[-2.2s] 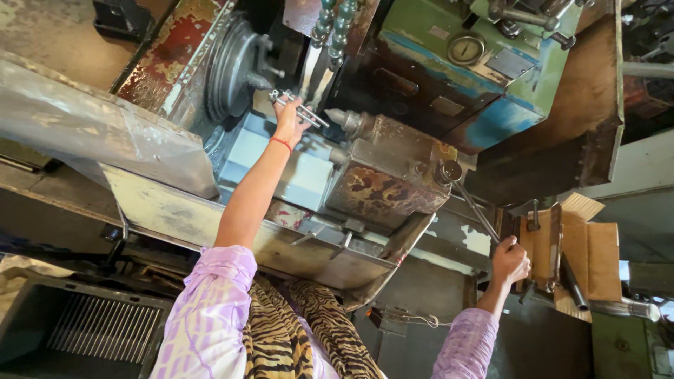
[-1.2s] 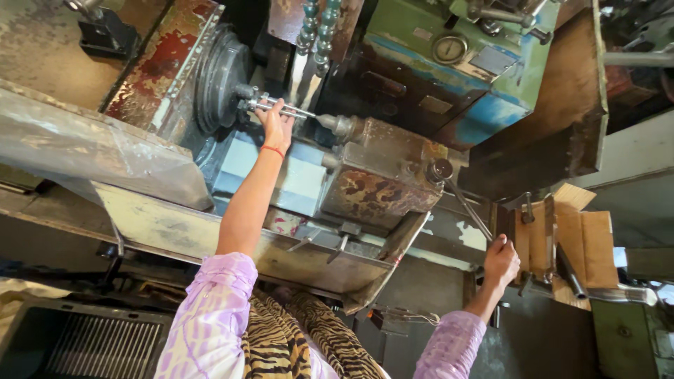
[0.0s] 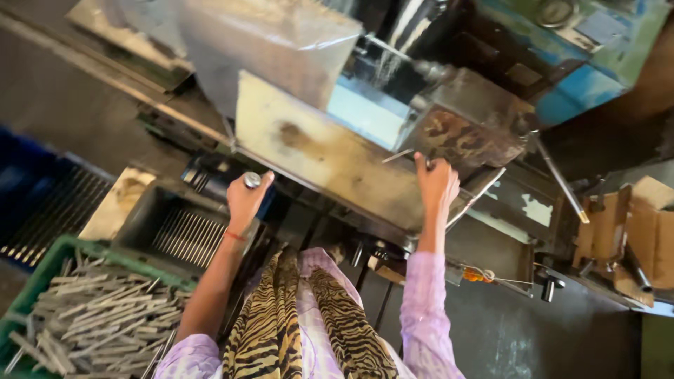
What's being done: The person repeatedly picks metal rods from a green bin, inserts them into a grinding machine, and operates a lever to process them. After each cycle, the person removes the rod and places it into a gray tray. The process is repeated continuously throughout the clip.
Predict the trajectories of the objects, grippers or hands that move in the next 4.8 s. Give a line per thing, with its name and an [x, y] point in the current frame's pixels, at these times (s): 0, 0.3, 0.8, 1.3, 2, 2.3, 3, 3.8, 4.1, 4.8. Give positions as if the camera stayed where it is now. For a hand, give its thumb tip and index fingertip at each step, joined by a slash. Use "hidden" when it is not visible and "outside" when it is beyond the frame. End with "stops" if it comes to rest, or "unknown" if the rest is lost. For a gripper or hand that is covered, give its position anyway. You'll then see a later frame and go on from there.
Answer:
steel rod: [251, 182] [248, 206] [228, 229] [214, 235] [234, 239] [243, 242] [169, 205] [220, 225] [200, 246] [245, 240]
ring-shaped drive clamp: [254, 180] [226, 196] [233, 224] [230, 238] [236, 241] [247, 244] [178, 207] [222, 228] [204, 243] [225, 201]
short steel wrench bar: [428, 163] [416, 160] [258, 228] [274, 242] [263, 249] [266, 249] [414, 205] [421, 173] stops
left hand: [266, 174]/[263, 183] [219, 186]/[226, 180] [220, 219]/[230, 207] [199, 216]/[204, 205] [225, 221]/[226, 217] [251, 232]/[250, 227] [171, 194]/[170, 202] [233, 214]/[229, 231] [210, 232]/[199, 250] [246, 233]/[238, 228]
right hand: [422, 159]/[436, 167] [408, 157]/[407, 163] [246, 228]/[253, 234] [265, 241]/[271, 240] [252, 242]/[260, 245] [256, 238]/[264, 246] [407, 193]/[397, 197] [250, 223]/[244, 230] [236, 224]/[232, 235] [242, 210]/[245, 207]

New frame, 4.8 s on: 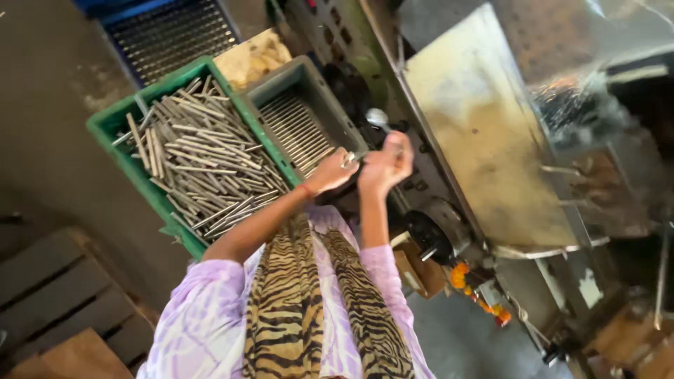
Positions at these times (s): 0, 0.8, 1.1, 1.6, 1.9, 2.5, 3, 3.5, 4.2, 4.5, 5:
steel tailstock lever: [662, 276] [662, 276] [662, 276] [662, 276] [662, 276] [662, 276] [662, 276] [662, 276] [662, 276] [662, 276] [622, 274]
steel rod: [344, 163] [321, 166] [321, 166] [321, 166] [321, 166] [321, 166] [321, 166] [321, 166] hidden hidden hidden
steel rod: hidden hidden hidden hidden hidden hidden hidden hidden hidden [615, 75] [577, 78]
steel rod: hidden [242, 152] [296, 141] [381, 180] [380, 186] [383, 216] [408, 194] [439, 197] [528, 183] [555, 159] [558, 103]
ring-shaped drive clamp: [382, 122] [404, 189] [381, 178] [391, 179] [390, 189] [386, 213] [412, 194] [442, 201] [529, 187] [595, 143] [563, 75]
left hand: [355, 158]/[348, 149] [253, 160]/[255, 156] [302, 145]/[306, 138] [387, 187]/[395, 169] [383, 191]/[394, 179] [389, 221]/[393, 206] [423, 206]/[420, 196] [451, 212]/[448, 204] [544, 198]/[537, 193] [598, 142]/[590, 149] [580, 77]/[576, 65]
right hand: [393, 139]/[393, 137] [412, 202]/[413, 199] [392, 191]/[393, 185] [396, 197]/[401, 191] [397, 205]/[404, 201] [406, 209]/[391, 217] [419, 214]/[421, 212] [437, 235]/[432, 236] [528, 226]/[518, 235] [618, 228]/[618, 237] [640, 304]/[620, 312]

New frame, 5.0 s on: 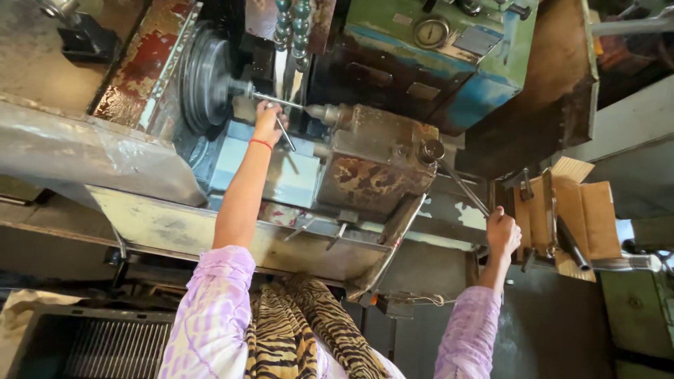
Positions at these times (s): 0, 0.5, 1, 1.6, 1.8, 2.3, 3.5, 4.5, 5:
steel rod: [279, 101] [288, 115] [270, 108] [267, 106] [269, 105] [269, 111] [119, 328] outside [143, 363]
steel rod: [284, 132] [288, 125] [278, 105] [280, 102] [280, 100] [278, 100] [278, 100] hidden hidden
ring-shaped drive clamp: [269, 107] [272, 98] [253, 94] [254, 93] [254, 92] [252, 91] hidden hidden hidden
ring-shaped drive clamp: [251, 92] [279, 95] [242, 99] [241, 100] [240, 100] [244, 100] [133, 315] outside [120, 326]
left hand: [281, 97]/[271, 90] [290, 93]/[279, 90] [272, 92]/[254, 89] [270, 90]/[252, 87] [270, 89]/[250, 86] [265, 82]/[251, 83] [147, 294]/[143, 317] [70, 353]/[82, 372] [162, 341]/[154, 333]
right hand: [498, 205]/[497, 219] [505, 203]/[501, 215] [506, 202]/[501, 215] [498, 211]/[495, 224] [496, 216]/[497, 225] [480, 250]/[492, 251] [176, 304]/[173, 315] [98, 361]/[102, 350] [163, 323]/[165, 313]

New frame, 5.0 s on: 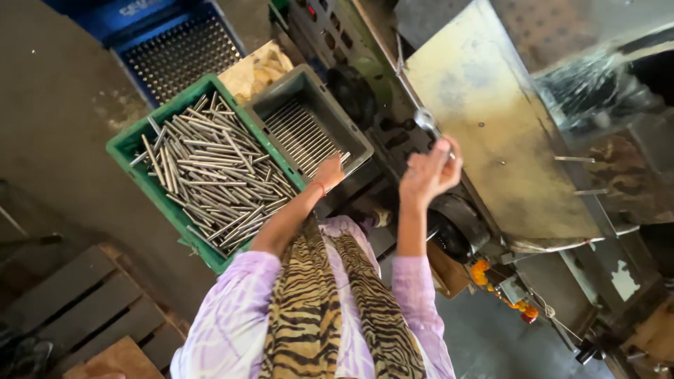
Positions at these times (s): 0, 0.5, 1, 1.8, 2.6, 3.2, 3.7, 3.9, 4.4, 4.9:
steel rod: hidden [257, 181] [293, 168] [386, 175] [393, 181] [400, 205] [395, 209] [409, 211] [407, 197] [442, 158]
ring-shaped drive clamp: [428, 123] [428, 188] [405, 184] [394, 173] [405, 179] [413, 203] [422, 199] [425, 209] [418, 194] [457, 159]
left hand: [345, 162]/[342, 153] [268, 186]/[269, 181] [280, 168]/[280, 165] [390, 178]/[395, 163] [410, 192]/[410, 178] [418, 218]/[421, 200] [423, 212]/[430, 200] [427, 222]/[433, 206] [427, 208]/[428, 195] [463, 167]/[462, 159]
right hand: [442, 146]/[440, 142] [442, 204]/[440, 202] [416, 198]/[417, 194] [410, 194]/[410, 187] [417, 201]/[429, 198] [421, 230]/[428, 220] [421, 242]/[421, 244] [432, 255]/[434, 255] [433, 228]/[426, 232] [501, 207]/[500, 211]

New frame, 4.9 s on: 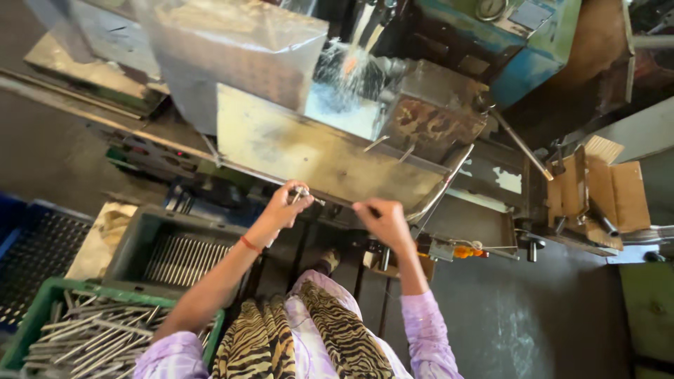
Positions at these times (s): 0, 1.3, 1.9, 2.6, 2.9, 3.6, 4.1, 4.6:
steel rod: [293, 201] [347, 96] [346, 93] [348, 91] [351, 88] [365, 69] [350, 63] [351, 61]
ring-shaped drive clamp: hidden hidden hidden [329, 51] [331, 56] [343, 46] [322, 54] [319, 56]
ring-shaped drive clamp: [304, 193] hidden [334, 69] [337, 66] [343, 71] [351, 50] [329, 53] [328, 52]
left hand: [312, 196]/[309, 190] [351, 62]/[341, 58] [348, 61]/[343, 55] [352, 61]/[342, 51] [352, 62]/[340, 55] [367, 56]/[352, 46] [348, 51]/[330, 47] [347, 47]/[327, 45]
right hand: [359, 205]/[364, 207] [546, 157]/[540, 172] [547, 157]/[541, 173] [547, 158]/[541, 174] [542, 163]/[537, 177] [549, 157]/[543, 173] [542, 162]/[538, 176] [537, 171]/[539, 180]

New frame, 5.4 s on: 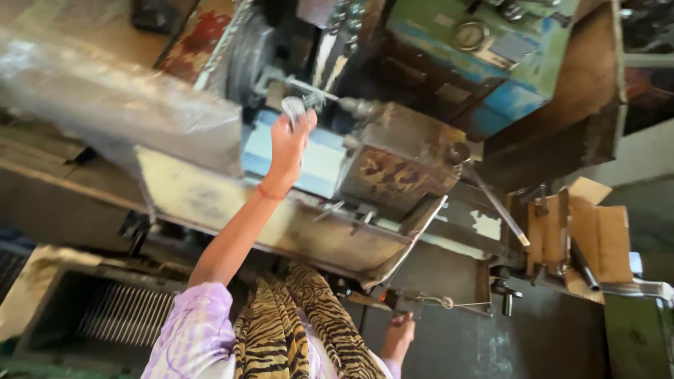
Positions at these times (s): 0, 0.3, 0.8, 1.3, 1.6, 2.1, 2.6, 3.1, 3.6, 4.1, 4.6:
steel rod: [295, 116] [224, 208] [144, 288] [95, 336] [86, 329] [159, 327] [159, 332] hidden hidden hidden hidden
steel rod: hidden hidden hidden hidden hidden hidden outside [130, 338] [155, 375] [139, 364] outside
ring-shaped drive clamp: [296, 106] [229, 204] [153, 284] [108, 324] [91, 323] [177, 271] [211, 297] [136, 332] [169, 360] [153, 352] [157, 364]
left hand: [308, 116]/[303, 127] [246, 201]/[234, 217] [162, 267]/[157, 289] [106, 311]/[99, 332] [101, 305]/[114, 312] [175, 322]/[169, 307] outside/[60, 375] [140, 341]/[134, 318] [166, 377]/[155, 360] [162, 361]/[155, 358] [169, 356]/[157, 375]
right hand: [413, 317]/[408, 321] [407, 309]/[403, 309] [194, 278]/[191, 287] [139, 291]/[141, 303] [116, 309]/[118, 298] [201, 275]/[209, 267] [230, 298]/[235, 289] [167, 327]/[166, 319] [194, 320]/[195, 341] [202, 322]/[201, 333] [190, 357]/[192, 355]

